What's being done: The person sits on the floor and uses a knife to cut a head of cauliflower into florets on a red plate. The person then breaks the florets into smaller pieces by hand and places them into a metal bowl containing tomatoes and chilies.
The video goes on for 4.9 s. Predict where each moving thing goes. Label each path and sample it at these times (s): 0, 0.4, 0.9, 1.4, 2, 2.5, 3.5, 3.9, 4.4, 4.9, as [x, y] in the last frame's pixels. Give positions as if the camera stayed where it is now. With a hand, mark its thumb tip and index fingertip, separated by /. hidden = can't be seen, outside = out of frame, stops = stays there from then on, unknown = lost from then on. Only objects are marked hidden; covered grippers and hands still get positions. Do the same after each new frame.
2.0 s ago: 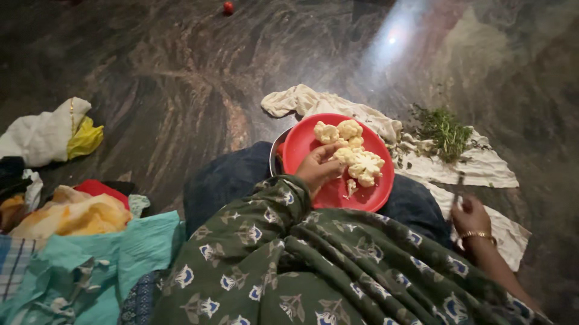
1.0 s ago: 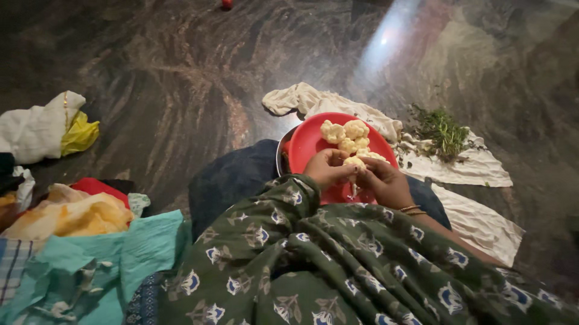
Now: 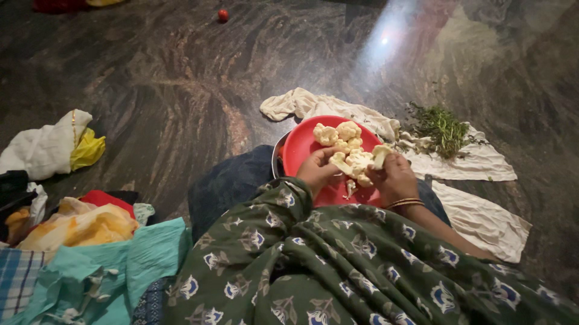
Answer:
cauliflower floret: [381, 155] [356, 164] [351, 168] [351, 169] [353, 167] [353, 167] [352, 173] [353, 172] [351, 174] [360, 166]
left hand: [341, 166]/[342, 151] [351, 166]/[352, 164] [348, 172]/[352, 161] [349, 169]/[351, 166] [347, 168]/[353, 165] [345, 166]/[354, 165] [348, 173]/[351, 170] [350, 176]/[356, 169] [346, 172]/[352, 168] [338, 161]/[339, 155]
right hand: [389, 155]/[380, 152] [360, 175]/[363, 161] [359, 178]/[359, 160] [362, 173]/[358, 167] [373, 164]/[368, 164] [371, 166]/[363, 165] [364, 175]/[356, 170] [364, 171]/[354, 171] [362, 174]/[353, 173] [378, 162]/[366, 158]

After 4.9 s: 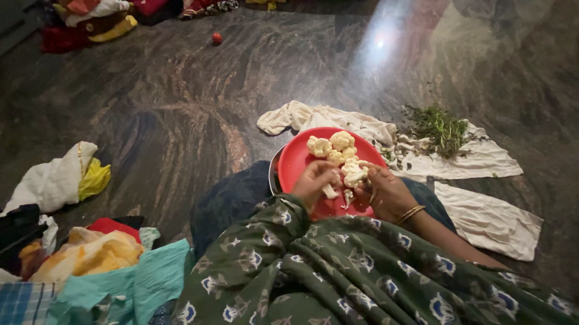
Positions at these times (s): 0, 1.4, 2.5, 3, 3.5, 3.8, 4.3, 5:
left hand: [332, 172]/[333, 166] [346, 185]/[348, 186] [321, 165]/[327, 163] [323, 169]/[327, 164] [333, 171]/[329, 167] [328, 168]/[336, 174] [312, 161]/[314, 150] [339, 175]/[334, 165]
right hand: [372, 170]/[360, 167] [355, 181]/[352, 178] [344, 163]/[336, 153] [332, 183]/[335, 167] [337, 173]/[341, 171] [345, 183]/[341, 180] [339, 174]/[337, 165] [338, 179]/[340, 162]

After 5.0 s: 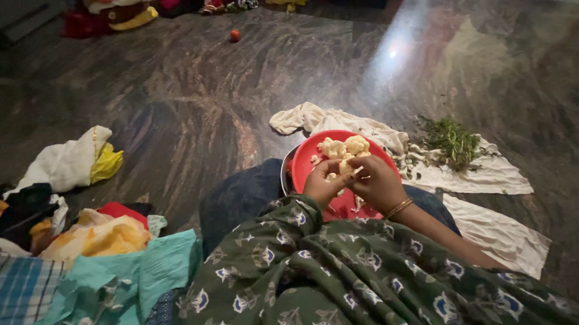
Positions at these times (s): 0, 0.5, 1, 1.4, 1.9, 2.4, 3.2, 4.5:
cauliflower floret: [346, 168] [350, 170] [350, 173] [350, 173] [344, 171] [347, 174] [366, 168] [349, 172]
left hand: [349, 176]/[344, 165] [343, 174]/[343, 162] [346, 175]/[350, 172] [342, 171]/[349, 170] [342, 178]/[344, 181] [341, 175]/[344, 182] [335, 170]/[340, 171] [338, 169]/[344, 174]
right hand: [348, 180]/[352, 162] [350, 181]/[348, 163] [356, 177]/[350, 168] [365, 168]/[359, 165] [353, 172]/[352, 169] [350, 174]/[346, 170] [376, 163]/[370, 157] [357, 169]/[350, 171]

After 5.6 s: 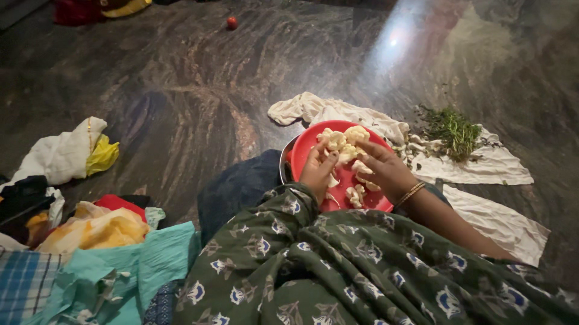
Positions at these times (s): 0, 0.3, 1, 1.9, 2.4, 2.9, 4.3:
left hand: [334, 155]/[331, 141] [330, 149]/[334, 146] [337, 153]/[342, 155] [356, 173]/[351, 180] [351, 171]/[349, 177] [346, 151]/[348, 157] [330, 145]/[338, 149]
right hand: [365, 158]/[358, 146] [352, 180]/[352, 176] [331, 169]/[325, 173] [272, 250]/[264, 269] [347, 273]/[328, 279] [365, 182]/[366, 180] [343, 176]/[338, 166]

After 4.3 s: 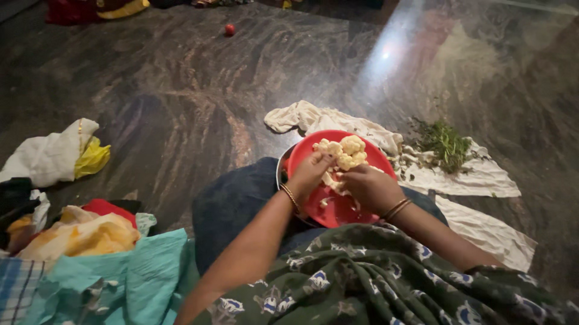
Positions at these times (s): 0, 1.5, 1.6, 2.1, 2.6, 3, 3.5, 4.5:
left hand: [331, 155]/[339, 159] [347, 170]/[348, 176] [349, 170]/[348, 176] [347, 167]/[351, 172] [350, 173]/[350, 179] [331, 149]/[340, 157] [318, 144]/[331, 151] [339, 160]/[336, 152]
right hand: [345, 185]/[340, 175] [297, 317]/[273, 306] [287, 311]/[267, 298] [269, 318]/[252, 314] outside [330, 229]/[320, 224] [336, 191]/[338, 183] [348, 176]/[348, 163]

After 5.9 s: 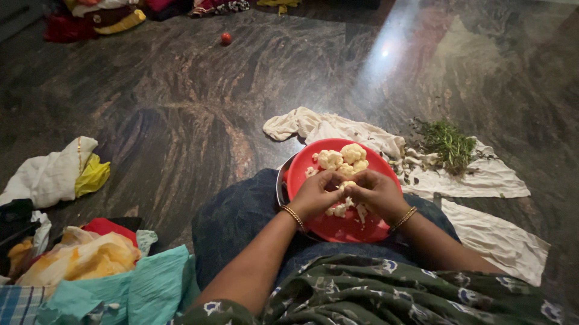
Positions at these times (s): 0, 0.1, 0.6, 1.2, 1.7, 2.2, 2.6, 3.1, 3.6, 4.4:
cauliflower floret: [347, 186] [345, 185] [358, 172] [344, 182] [349, 183] [350, 191] [348, 190] hidden hidden hidden
left hand: [346, 190]/[346, 183] [345, 188]/[347, 184] [330, 173]/[334, 171] [331, 170]/[335, 174] [344, 184]/[343, 185] [348, 194]/[350, 203] [346, 201]/[344, 209] [325, 183]/[326, 183] [314, 160]/[319, 156] [311, 164]/[318, 159]
right hand: [350, 187]/[349, 183] [352, 186]/[349, 183] [369, 174]/[363, 170] [357, 182]/[353, 175] [362, 184]/[355, 174] [358, 187]/[350, 183] [353, 186]/[343, 187] [369, 168]/[362, 163] [352, 184]/[348, 175] [339, 191]/[335, 186]

